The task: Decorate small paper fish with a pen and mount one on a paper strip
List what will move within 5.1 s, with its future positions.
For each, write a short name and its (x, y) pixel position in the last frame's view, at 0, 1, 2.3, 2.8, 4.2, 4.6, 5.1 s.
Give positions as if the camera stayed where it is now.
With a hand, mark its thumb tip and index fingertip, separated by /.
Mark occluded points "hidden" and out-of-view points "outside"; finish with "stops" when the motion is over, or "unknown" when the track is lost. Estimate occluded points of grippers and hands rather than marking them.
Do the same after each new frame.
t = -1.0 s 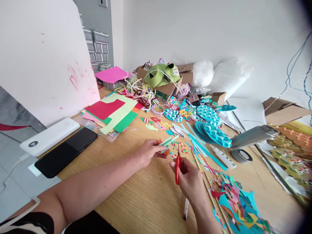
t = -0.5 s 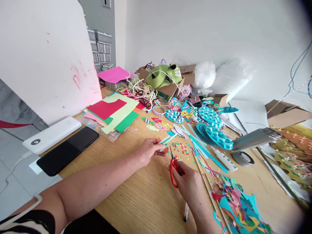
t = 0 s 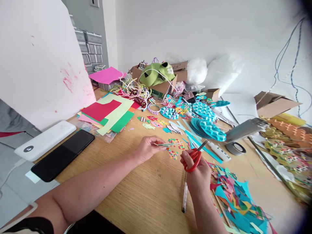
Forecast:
red-handled scissors: (196, 156) (193, 158) (187, 157) (182, 160) (180, 160) stops
orange paper fish with light blue strips: (161, 144) (161, 142) (162, 147) (164, 151) stops
left hand: (170, 149)/(166, 146) (167, 146)/(165, 144) (166, 150)/(166, 148) (162, 149)/(168, 151) stops
right hand: (183, 152)/(184, 153) (184, 154)/(187, 162) (187, 157)/(186, 154) (182, 161)/(181, 156) (181, 162)/(180, 158) stops

